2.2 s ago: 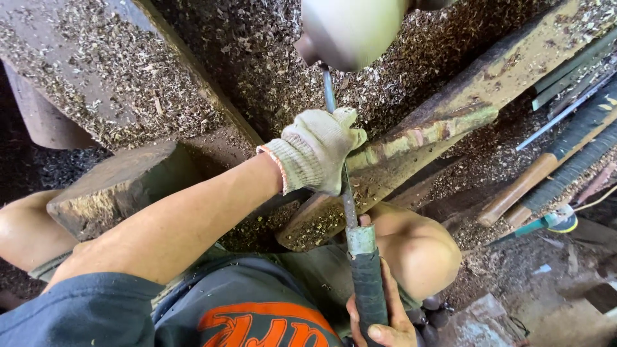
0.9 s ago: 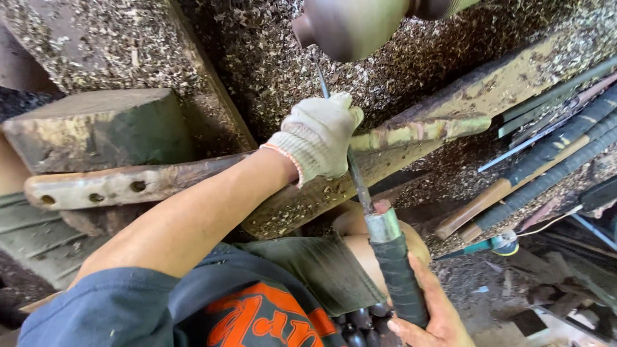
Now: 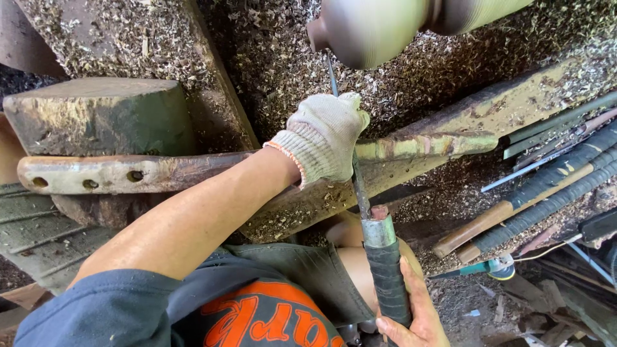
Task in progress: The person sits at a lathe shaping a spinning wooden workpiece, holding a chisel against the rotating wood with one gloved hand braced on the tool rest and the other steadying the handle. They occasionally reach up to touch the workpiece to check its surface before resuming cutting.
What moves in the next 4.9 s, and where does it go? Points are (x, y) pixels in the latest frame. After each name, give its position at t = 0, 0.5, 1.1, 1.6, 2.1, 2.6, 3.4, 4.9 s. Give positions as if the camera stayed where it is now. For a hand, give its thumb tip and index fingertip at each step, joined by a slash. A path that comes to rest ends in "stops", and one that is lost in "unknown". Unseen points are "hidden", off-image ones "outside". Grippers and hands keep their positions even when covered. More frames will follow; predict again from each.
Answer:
chisel with silver ferrule and black-wrapped handle: (378, 232) (385, 231) (375, 233) (377, 234) (384, 232) (380, 240) (345, 255) (350, 258)
long wooden tool rest bar with holes: (251, 163) (252, 161) (249, 162) (248, 161) (249, 161) (272, 153) stops
left hand: (342, 166)/(344, 136) (340, 167)/(338, 138) (341, 165)/(343, 135) (341, 167)/(344, 136) (343, 167)/(341, 137) (332, 94)/(331, 29) (368, 64)/outside (322, 8)/outside
right hand: (379, 323)/(403, 261) (392, 320)/(409, 255) (378, 326)/(400, 260) (380, 325)/(403, 261) (390, 322)/(410, 258) (388, 326)/(404, 266) (334, 342)/(360, 287) (343, 345)/(361, 284)

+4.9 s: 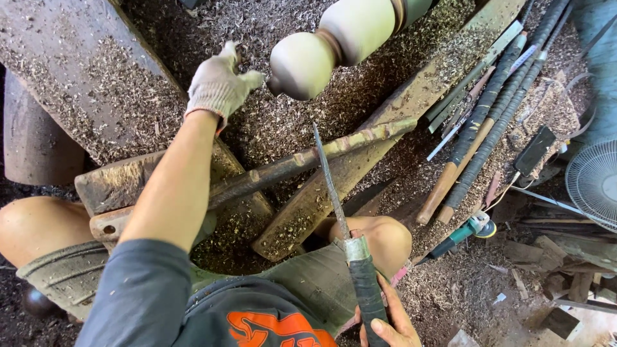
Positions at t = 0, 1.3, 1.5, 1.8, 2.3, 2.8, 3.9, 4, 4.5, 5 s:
chisel with silver ferrule and black-wrapped handle: (356, 250) (332, 232) (329, 231) (330, 227) (338, 228) (341, 225) (341, 222) (342, 223) (342, 222) (339, 216)
long wooden tool rest bar with holes: (260, 177) (271, 190) (267, 192) (270, 186) (268, 179) (258, 174) (248, 174) (248, 175) (247, 177) (243, 178)
left hand: (264, 80)/(231, 46) (321, 160)/(314, 152) (306, 163)/(307, 155) (305, 170)/(318, 146) (308, 170)/(312, 152) (303, 173)/(302, 157) (302, 173)/(299, 154) (302, 174)/(300, 154) (301, 175)/(298, 155) (300, 171)/(300, 150)
right hand: (376, 321)/(375, 271) (320, 322)/(347, 266) (319, 318)/(345, 263) (327, 317)/(347, 262) (344, 319)/(360, 260) (355, 314)/(367, 258) (355, 307)/(371, 255) (356, 308)/(372, 255) (357, 306)/(371, 251) (358, 299)/(367, 243)

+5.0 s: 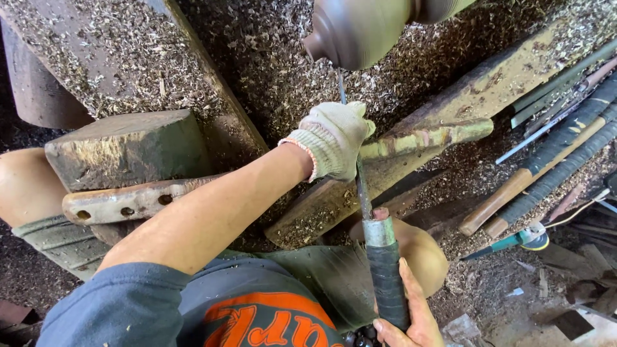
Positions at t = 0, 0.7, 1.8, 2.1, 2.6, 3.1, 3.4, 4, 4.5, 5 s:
chisel with silver ferrule and black-wrapped handle: (379, 232) (383, 233) (381, 227) (382, 227) (381, 226) (381, 226) (385, 226) (393, 225) (435, 261) (615, 240)
long wooden tool rest bar with holes: (275, 170) (277, 173) (271, 175) (271, 175) (270, 175) (269, 178) (268, 181) (267, 186) (349, 198) (349, 198)
left hand: (345, 171)/(350, 142) (342, 171)/(343, 142) (347, 176)/(360, 134) (346, 175)/(366, 130) (346, 177)/(361, 131) (346, 175)/(363, 127) (346, 175)/(365, 126) (350, 176)/(356, 135) (328, 62)/outside (346, 83)/outside
right hand: (378, 325)/(402, 264) (384, 327)/(409, 266) (386, 316)/(408, 256) (386, 316)/(406, 255) (386, 313)/(407, 253) (388, 315)/(409, 254) (394, 312)/(413, 251) (410, 307)/(422, 243) (412, 341)/(438, 289) (559, 288)/(588, 260)

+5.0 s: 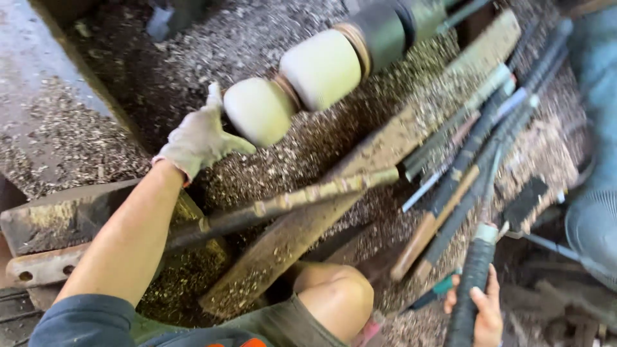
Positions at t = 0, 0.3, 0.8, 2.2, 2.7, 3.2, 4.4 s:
chisel with silver ferrule and black-wrapped handle: (485, 236) (494, 209) (614, 142) (512, 140) stops
chisel with dark ribbed shaft and rusty ferrule: hidden hidden hidden outside (369, 245) (373, 243) (338, 214)
long wooden tool rest bar with holes: (222, 223) (222, 223) (222, 223) (222, 223) (161, 229) (135, 208) (178, 202)
left hand: (245, 153)/(212, 90) (262, 160)/(226, 86) (247, 130)/(202, 79) (234, 134)/(194, 85) (259, 183)/(254, 175) (246, 168)/(239, 150) (276, 177)/(266, 154)
right hand: (472, 292)/(486, 262) (496, 265)/(499, 234) (592, 214)/(561, 197) (580, 243)/(577, 218) (386, 277)/(378, 229) (404, 282)/(390, 232) (383, 261)/(364, 208)

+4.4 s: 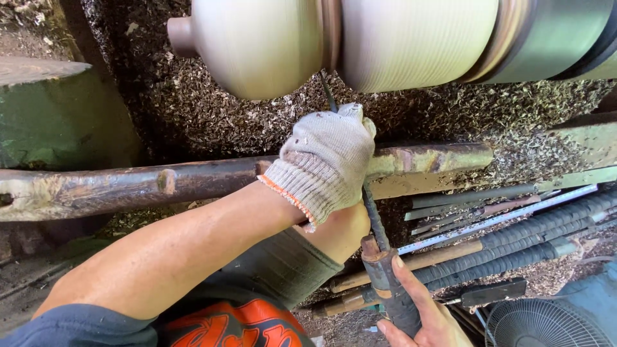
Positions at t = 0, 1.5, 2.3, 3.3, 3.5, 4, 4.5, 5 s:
chisel with dark ribbed shaft and rusty ferrule: (382, 268) (377, 268) (376, 263) (365, 266) (340, 267) (334, 271) (324, 248) (328, 249)
long wooden tool rest bar with holes: (227, 176) (223, 175) (223, 171) (224, 163) (209, 162) (184, 142) stops
left hand: (344, 181)/(350, 144) (342, 180)/(345, 148) (344, 179)/(345, 147) (346, 167)/(363, 145) (334, 170)/(356, 150) (344, 138)/(329, 132) (313, 160)/(329, 137) (318, 168)/(330, 140)
right hand: (382, 323)/(398, 261) (377, 320)/(393, 262) (376, 315)/(382, 265) (362, 329)/(373, 262) (328, 328)/(352, 267) (326, 344)/(346, 273) (293, 317)/(338, 256) (299, 318)/(344, 253)

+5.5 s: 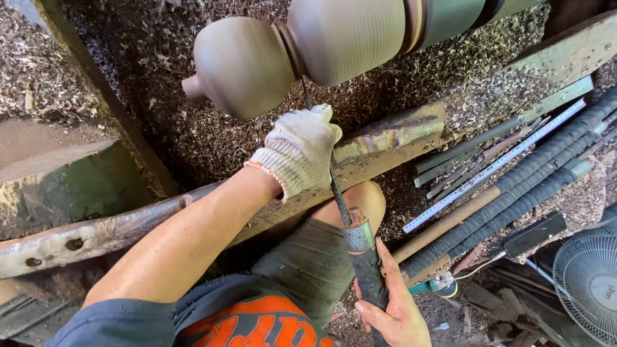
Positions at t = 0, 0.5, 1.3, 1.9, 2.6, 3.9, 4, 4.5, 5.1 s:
chisel with dark ribbed shaft and rusty ferrule: (360, 237) (357, 239) (356, 238) (363, 239) (389, 259) (415, 224) (419, 224) (412, 229) (395, 237)
long wooden tool rest bar with holes: (216, 193) (214, 194) (212, 196) (215, 196) (242, 187) (250, 195) stops
left hand: (324, 172)/(326, 146) (323, 171)/(329, 144) (321, 175)/(327, 146) (323, 179)/(327, 147) (323, 90)/(293, 44) (346, 170)/(345, 138) (347, 169)/(342, 142) (346, 168)/(335, 152) (343, 167)/(329, 141)
right hand: (358, 305)/(379, 238) (354, 307)/(378, 241) (356, 307)/(379, 240) (363, 303)/(384, 238) (398, 321)/(409, 268) (466, 285)/(435, 228) (470, 283)/(437, 227) (454, 291)/(431, 235) (424, 300)/(412, 247)

